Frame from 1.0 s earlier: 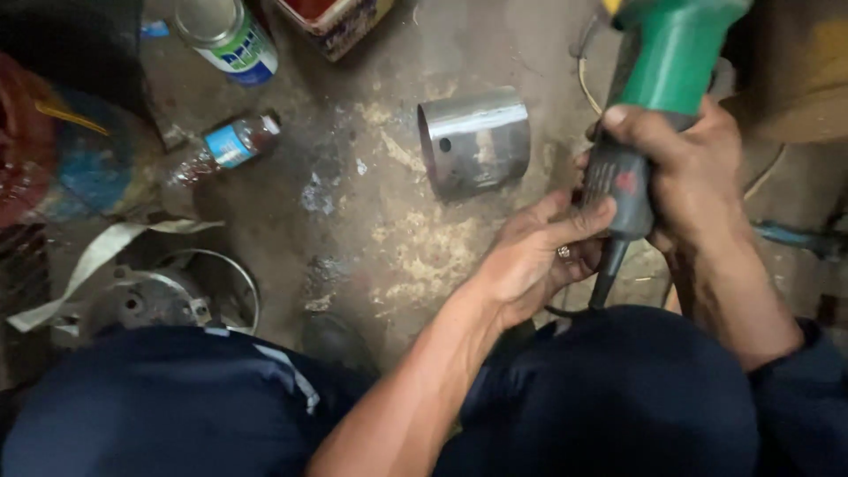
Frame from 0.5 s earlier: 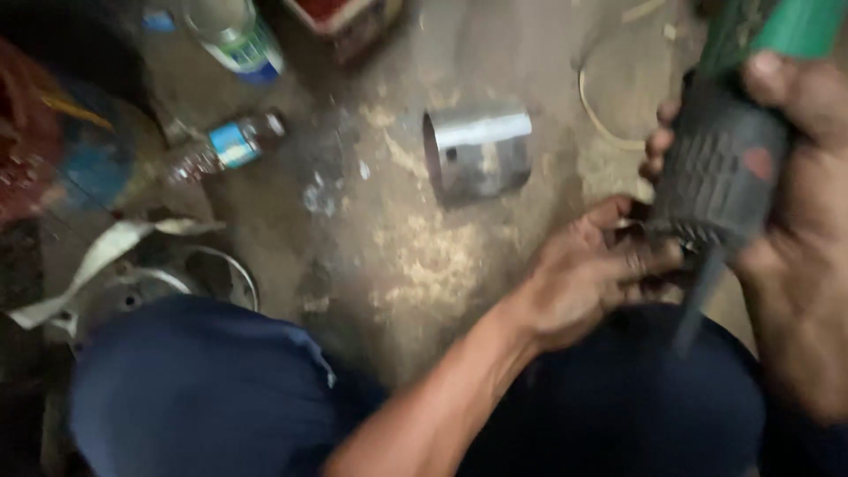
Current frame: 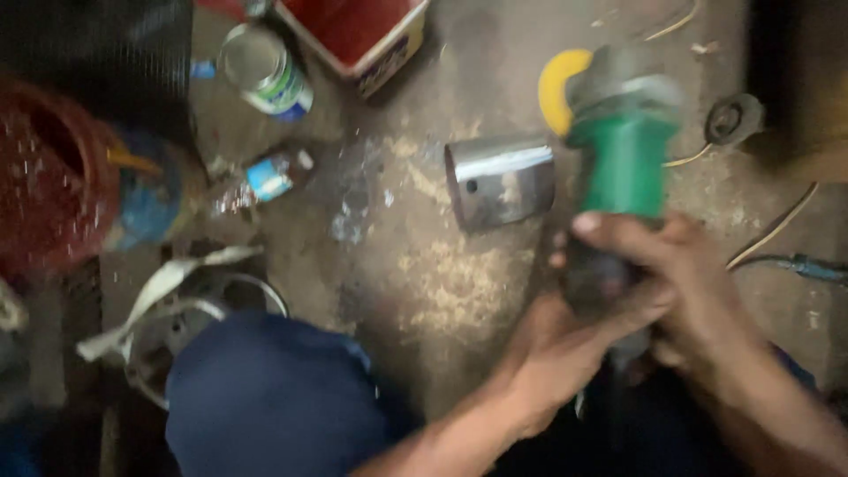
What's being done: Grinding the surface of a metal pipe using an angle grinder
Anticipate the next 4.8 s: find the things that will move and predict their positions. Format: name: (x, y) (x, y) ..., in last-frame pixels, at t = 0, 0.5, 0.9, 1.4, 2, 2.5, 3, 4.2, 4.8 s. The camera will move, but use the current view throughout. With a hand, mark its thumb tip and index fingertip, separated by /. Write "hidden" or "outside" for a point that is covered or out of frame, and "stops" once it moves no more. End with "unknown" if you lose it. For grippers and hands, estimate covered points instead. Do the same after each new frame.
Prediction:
green and black angle grinder: (621, 201) (570, 196) (558, 194) (513, 87) (490, 88) (493, 100) (514, 114) hidden hidden
left hand: (653, 301)/(640, 280) (601, 271)/(580, 241) (596, 293)/(569, 237) (536, 202)/(517, 163) (516, 202)/(504, 164) (520, 208)/(504, 169) (536, 223)/(514, 179) unknown
right hand: (601, 225)/(585, 239) (540, 224)/(539, 197) (633, 196)/(643, 147) (531, 149)/(583, 54) (559, 122)/(576, 96) (527, 145)/(567, 42) (586, 74)/(608, 102) (593, 128)/(641, 37) (565, 153)/(577, 111)

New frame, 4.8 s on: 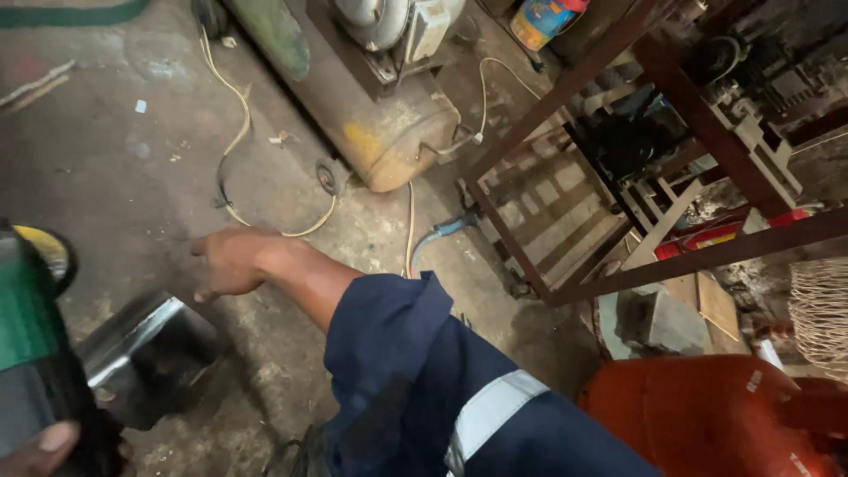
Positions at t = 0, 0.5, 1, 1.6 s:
right hand: (197, 297)/(198, 254) (205, 287)/(205, 246) (213, 282)/(206, 242) (179, 323)/(173, 295)

